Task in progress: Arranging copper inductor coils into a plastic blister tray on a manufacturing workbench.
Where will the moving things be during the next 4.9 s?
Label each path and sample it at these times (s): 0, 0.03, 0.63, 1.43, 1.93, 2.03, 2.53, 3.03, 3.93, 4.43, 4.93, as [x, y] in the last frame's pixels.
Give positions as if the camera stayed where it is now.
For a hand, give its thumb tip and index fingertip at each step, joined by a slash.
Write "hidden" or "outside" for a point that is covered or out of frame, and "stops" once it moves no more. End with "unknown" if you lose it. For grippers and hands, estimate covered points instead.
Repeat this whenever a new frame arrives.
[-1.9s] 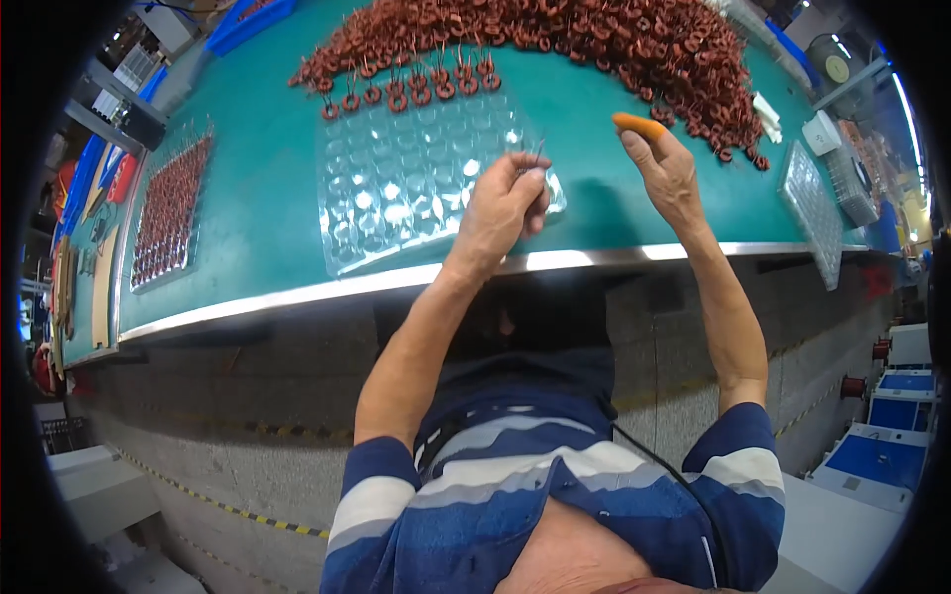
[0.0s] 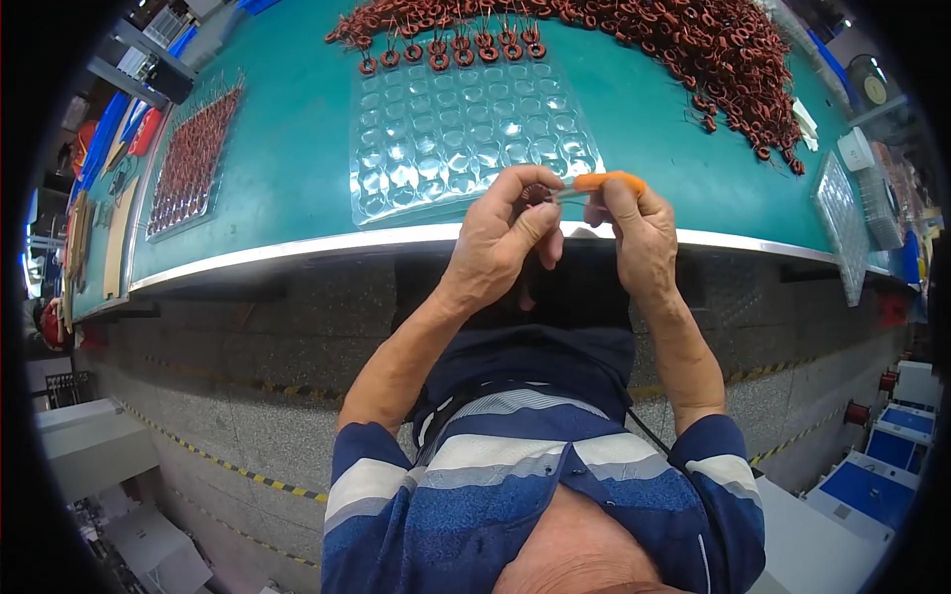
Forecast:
copper ring inductor coil: [536, 196] [531, 191] [539, 203] [536, 216] [566, 232] [565, 242] [554, 230] [543, 223] [500, 210] [462, 99] [416, 61]
left hand: [553, 202]/[561, 183] [550, 200]/[557, 181] [553, 215]/[556, 192] [542, 205]/[559, 207] [572, 255]/[566, 224] [563, 276]/[565, 236] [557, 232]/[566, 209] [550, 216]/[566, 218] [508, 203]/[530, 205] [466, 172]/[449, 139] [463, 170]/[458, 150]
right hand: [617, 182]/[588, 181] [620, 182]/[589, 174] [609, 186]/[581, 198] [615, 191]/[612, 183] [599, 209]/[582, 225] [591, 215]/[578, 232] [588, 208]/[581, 207] [615, 182]/[584, 187] [555, 180]/[572, 134] [498, 74]/[491, 61] [430, 46]/[417, 27]

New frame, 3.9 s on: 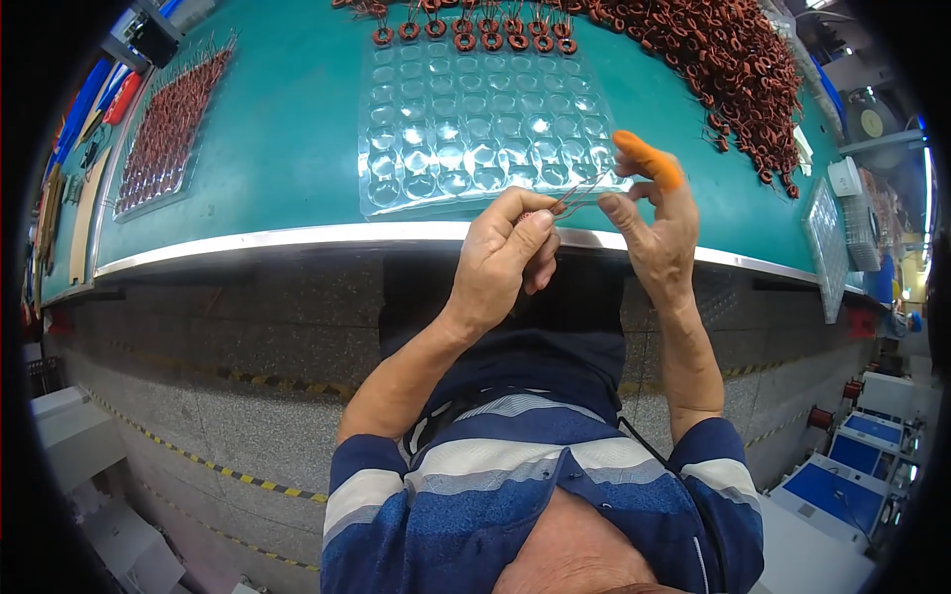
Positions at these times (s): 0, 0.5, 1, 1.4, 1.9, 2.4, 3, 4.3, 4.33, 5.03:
copper ring inductor coil: [535, 218] [513, 92] [444, 41] stops
copper ring inductor coil: hidden hidden hidden hidden [712, 141] [605, 182] [606, 176] [565, 210] [565, 210] [576, 214]
left hand: [546, 213]/[564, 215] [500, 171]/[487, 133] [491, 167]/[489, 145] [472, 162]/[470, 149] [590, 188]/[593, 148] [606, 183]/[613, 175] [621, 187]/[625, 175] [571, 201]/[575, 213] [573, 204]/[577, 214] [592, 223]/[599, 208]
right hand: [597, 194]/[618, 149] [553, 72]/[545, 56] [458, 26]/[446, 5] [703, 118]/[709, 89] [697, 131]/[690, 128] [652, 168]/[650, 149] [673, 188]/[670, 181] [621, 193]/[606, 185] [619, 195]/[605, 190] [660, 191]/[643, 177]

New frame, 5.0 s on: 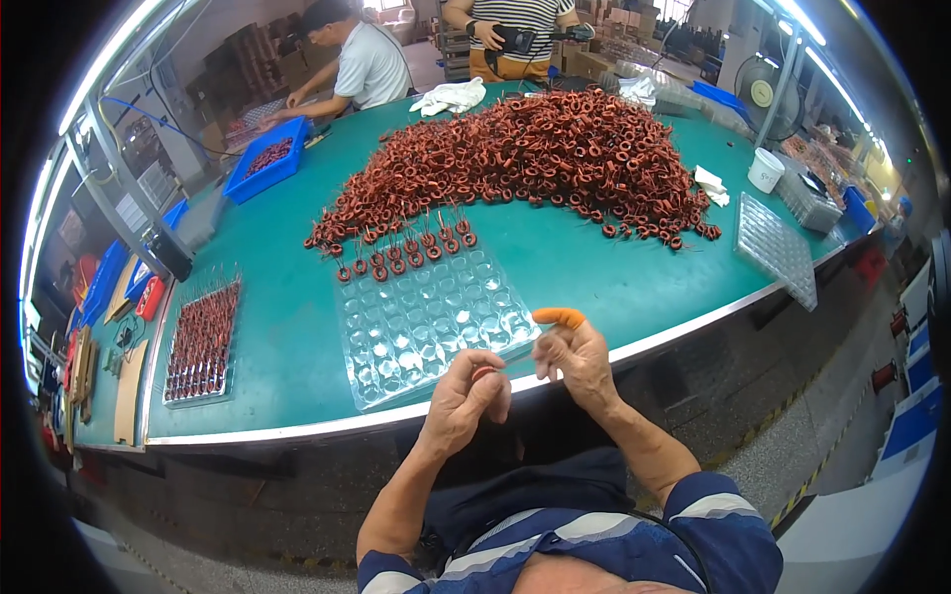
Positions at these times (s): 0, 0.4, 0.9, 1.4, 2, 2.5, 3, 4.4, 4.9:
copper ring inductor coil: [484, 374] [525, 359] [518, 379] [519, 349] [513, 355] [496, 348] [504, 360] [419, 273] [358, 278]
left hand: [496, 376]/[502, 364] [525, 372]/[521, 347] [520, 406]/[512, 381] [532, 360]/[524, 339] [515, 353]/[524, 343] [493, 346]/[508, 346] [507, 356]/[514, 353] [462, 369]/[452, 355] [455, 372]/[445, 361]
right hand: [546, 329]/[537, 324] [538, 338]/[530, 352] [528, 371]/[529, 374] [544, 335]/[539, 339] [530, 347]/[527, 323] [519, 330]/[511, 318] [514, 335]/[508, 342] [438, 253]/[433, 249] [365, 270]/[360, 267]

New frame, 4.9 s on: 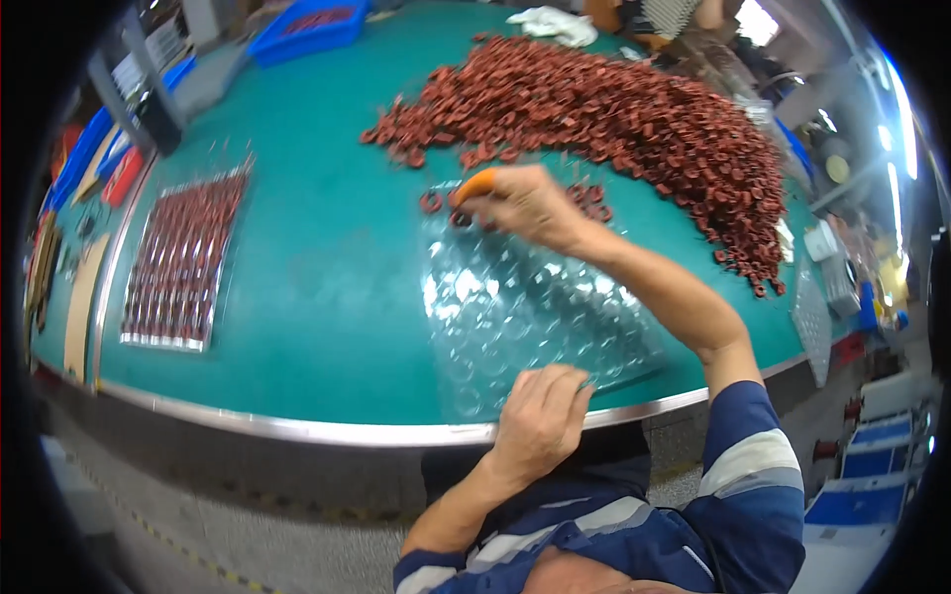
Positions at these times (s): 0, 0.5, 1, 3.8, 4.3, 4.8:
left hand: [586, 389]/[584, 377] [578, 386]/[577, 379] [569, 384]/[571, 376] [559, 378]/[561, 374] stops
right hand: [469, 208]/[460, 199] [490, 202]/[492, 161] [667, 268]/[666, 253] [694, 261]/[704, 250] [695, 261]/[704, 253] [700, 259]/[711, 251]

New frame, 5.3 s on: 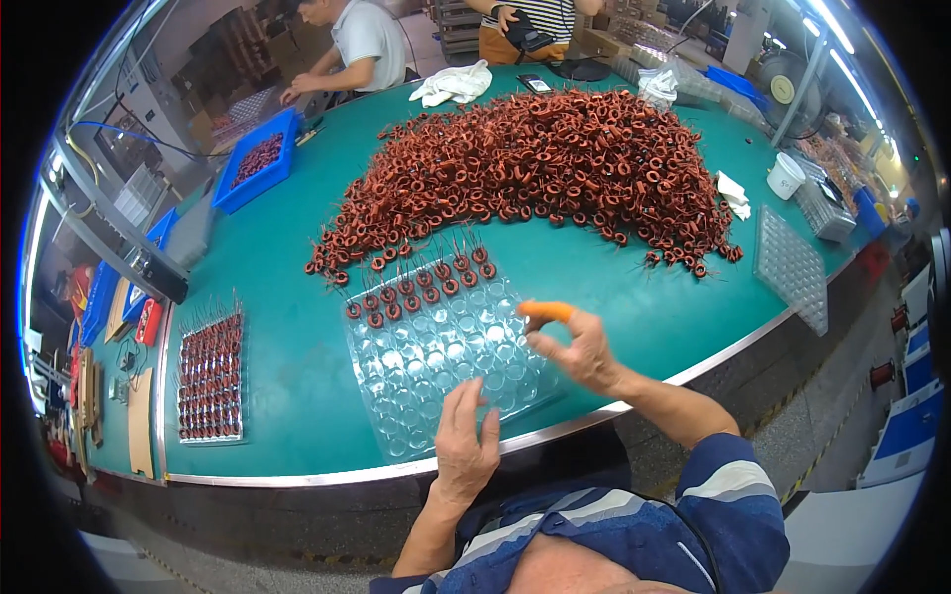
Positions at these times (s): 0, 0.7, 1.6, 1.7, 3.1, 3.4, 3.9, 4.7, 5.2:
copper ring inductor coil: [535, 322] [472, 395] [495, 413] [496, 413] [532, 413] [511, 399] [489, 386] [505, 384] [507, 408]
left hand: [491, 412]/[477, 381] [471, 398]/[472, 380] [502, 414]/[501, 405] [501, 414]/[504, 405] [541, 431]/[535, 408] [520, 408]/[520, 386] [506, 383]/[508, 378] [516, 387]/[514, 371] [496, 395]/[518, 400]
right hand: [528, 341]/[524, 311] [505, 397]/[507, 352] [507, 398]/[498, 373] [508, 398]/[499, 372] [534, 397]/[525, 382] [542, 386]/[546, 374] [530, 373]/[529, 358] [527, 365]/[517, 370] [535, 373]/[528, 365]

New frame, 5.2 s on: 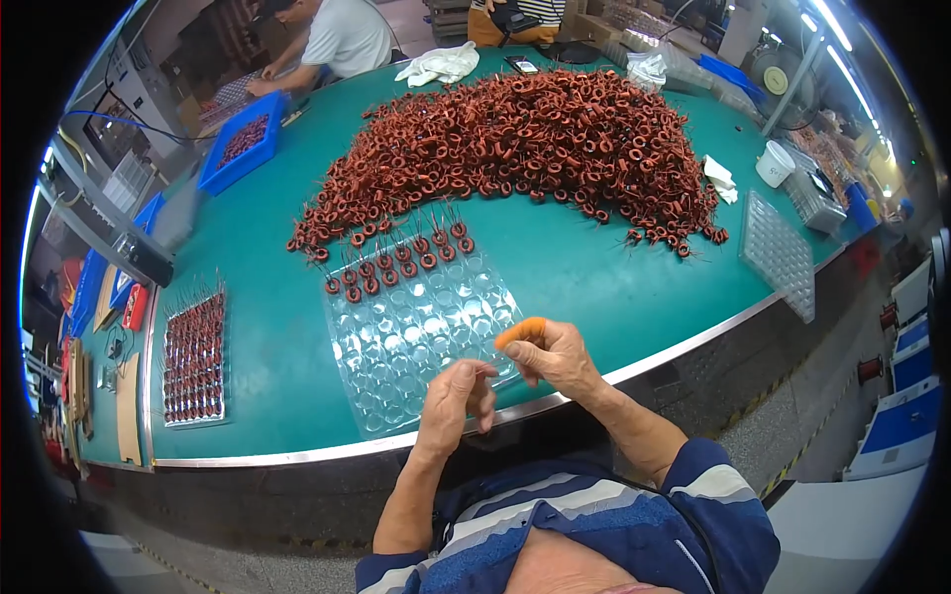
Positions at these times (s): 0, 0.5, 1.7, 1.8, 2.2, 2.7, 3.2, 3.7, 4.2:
copper ring inductor coil: [480, 380] [475, 369] [488, 347] [503, 323] [480, 330] [480, 329] [487, 344] [461, 344] [493, 364]
left hand: [469, 367]/[491, 372] [476, 364]/[481, 354] [500, 358]/[492, 340] [499, 334]/[501, 317] [490, 325]/[496, 305] [478, 327]/[494, 322] [481, 337]/[489, 340] [464, 337]/[468, 338] [489, 365]/[493, 366]
right hand: [507, 345]/[501, 337] [511, 343]/[509, 322] [523, 339]/[524, 344] [529, 314]/[529, 327] [513, 315]/[501, 290] [516, 289]/[498, 297] [533, 312]/[505, 308] [531, 311]/[508, 311] [500, 358]/[498, 356]

